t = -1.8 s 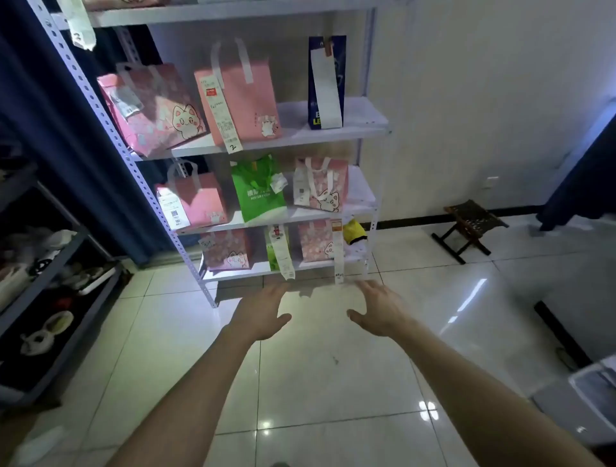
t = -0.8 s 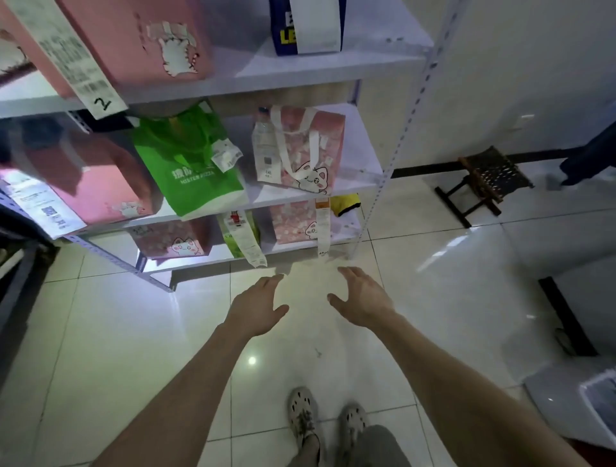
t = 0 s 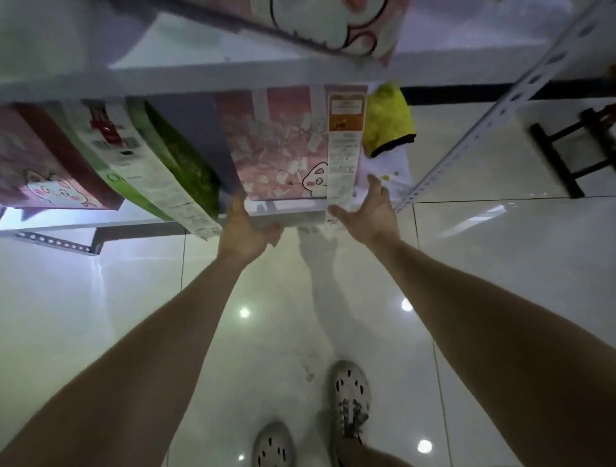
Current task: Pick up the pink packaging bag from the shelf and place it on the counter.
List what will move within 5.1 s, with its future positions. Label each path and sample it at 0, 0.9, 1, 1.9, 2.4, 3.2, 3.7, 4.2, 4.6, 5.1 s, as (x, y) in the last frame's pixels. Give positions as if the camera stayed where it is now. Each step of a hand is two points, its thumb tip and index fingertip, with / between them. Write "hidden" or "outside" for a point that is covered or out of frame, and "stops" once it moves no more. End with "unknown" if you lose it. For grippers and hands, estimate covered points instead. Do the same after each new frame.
pink patterned cat bag with long receipt: (289, 146) (283, 248) (285, 294) hidden hidden hidden hidden hidden hidden hidden
left hand: (287, 221)/(251, 192) (216, 295)/(190, 241) (200, 332)/(161, 243) unknown
right hand: (332, 209)/(371, 178) (368, 297)/(415, 251) (388, 345)/(465, 271) unknown

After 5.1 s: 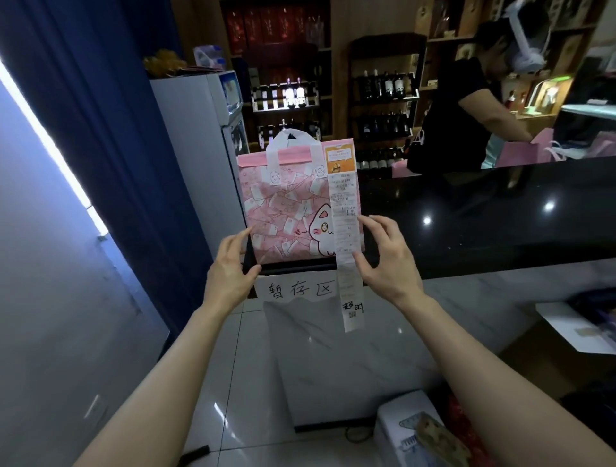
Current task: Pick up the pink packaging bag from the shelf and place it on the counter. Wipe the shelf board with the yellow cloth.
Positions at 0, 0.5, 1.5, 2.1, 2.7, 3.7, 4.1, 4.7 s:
left hand: (261, 265)/(251, 227) (190, 389)/(164, 356) unknown
right hand: (353, 252)/(362, 216) (257, 348)/(244, 315) unknown

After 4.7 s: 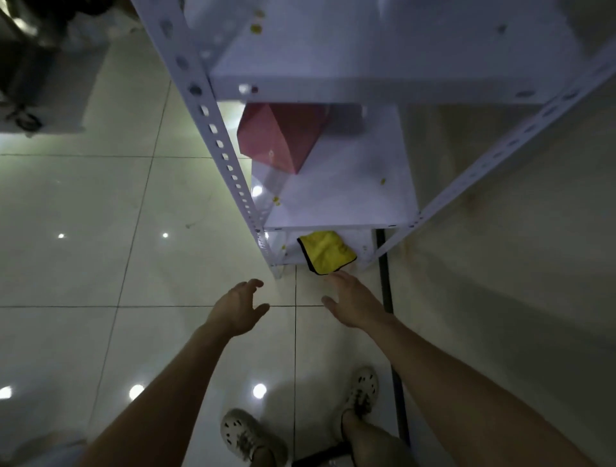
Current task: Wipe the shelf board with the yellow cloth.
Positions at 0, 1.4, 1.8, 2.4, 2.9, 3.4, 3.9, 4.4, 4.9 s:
yellow cloth with black trim: (326, 251) (325, 246) (294, 228) (322, 244) (347, 241) (355, 212) (349, 239) (324, 211) (356, 230)
left hand: (267, 306)/(260, 284) (267, 245)/(248, 230) (267, 242)/(252, 228) (269, 243)/(255, 229) (302, 270)/(304, 251) (298, 272)/(305, 253) (300, 280)/(304, 251) (298, 281)/(305, 252) (282, 284)/(273, 283)
right hand: (323, 296)/(328, 276) (312, 253)/(309, 238) (275, 235)/(271, 222) (308, 253)/(306, 239) (335, 245)/(338, 233) (340, 215)/(347, 202) (335, 244)/(341, 230) (308, 216)/(309, 202) (338, 236)/(347, 222)

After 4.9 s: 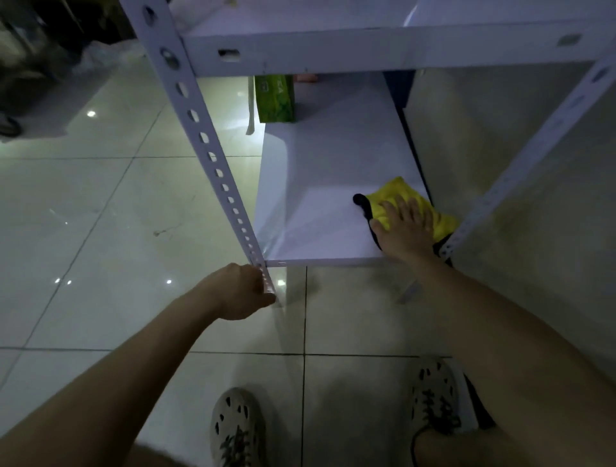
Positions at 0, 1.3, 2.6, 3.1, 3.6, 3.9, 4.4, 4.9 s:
yellow cloth with black trim: (404, 215) (334, 240) (398, 8) (314, 7) (468, 6) outside outside (298, 11)
left hand: (273, 295)/(257, 293) (251, 202)/(227, 180) outside outside outside outside outside outside
right hand: (375, 221)/(387, 203) (319, 268)/(303, 242) (316, 38)/(310, 16) outside outside outside outside (186, 3)/(187, 5)

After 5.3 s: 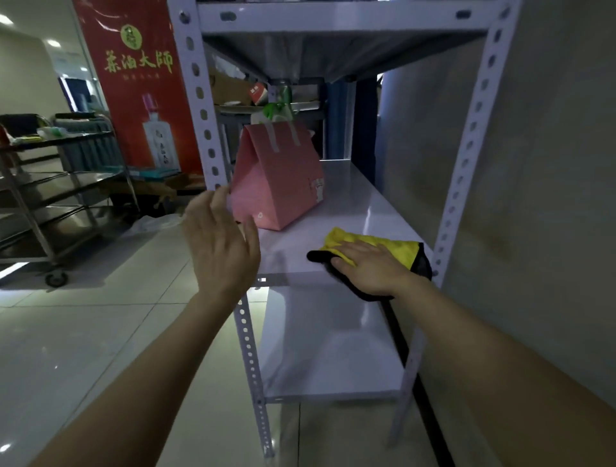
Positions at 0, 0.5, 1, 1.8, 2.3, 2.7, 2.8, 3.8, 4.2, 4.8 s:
yellow cloth with black trim: (373, 257) (387, 242) (394, 235) (290, 253) (373, 256) (378, 292) (355, 339) (257, 403) (191, 310) (18, 123)
left hand: (247, 215)/(225, 190) (305, 249)/(295, 249) (301, 243)/(293, 243) (249, 312)/(240, 300) (245, 310)/(235, 304) (246, 328)/(238, 313) (249, 344)/(243, 326) (194, 392)/(199, 379) (151, 260)/(151, 268) (4, 66)/outside
right hand: (333, 256)/(333, 242) (355, 232)/(356, 222) (361, 229)/(372, 221) (246, 255)/(243, 247) (336, 271)/(335, 246) (372, 309)/(344, 284) (364, 339)/(336, 314) (256, 389)/(245, 365) (179, 284)/(188, 258) (145, 114)/(98, 98)

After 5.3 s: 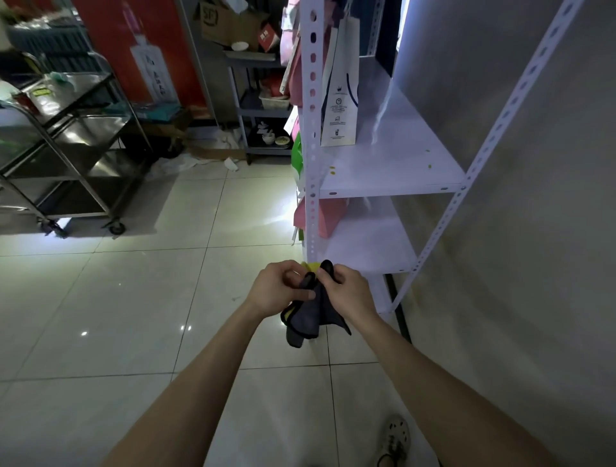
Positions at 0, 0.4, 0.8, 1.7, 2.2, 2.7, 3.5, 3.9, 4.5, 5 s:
yellow cloth with black trim: (312, 302) (308, 290) (332, 267) (361, 167) (341, 162) (388, 172) (408, 140) (416, 150) (409, 134) (424, 163)
left hand: (313, 299)/(306, 280) (291, 268)/(279, 271) (307, 268)/(332, 255) (316, 102)/(303, 101) (312, 107)/(295, 111) (315, 103)/(298, 108) (363, 162)/(351, 157) (361, 163)/(348, 159) stops
right hand: (318, 270)/(336, 289) (334, 266)/(345, 282) (329, 259)/(343, 253) (341, 165)/(342, 155) (311, 166)/(312, 155) (367, 179)/(369, 165) (388, 140)/(392, 132) (396, 154)/(401, 145) (389, 133)/(393, 127) (402, 168)/(406, 156)

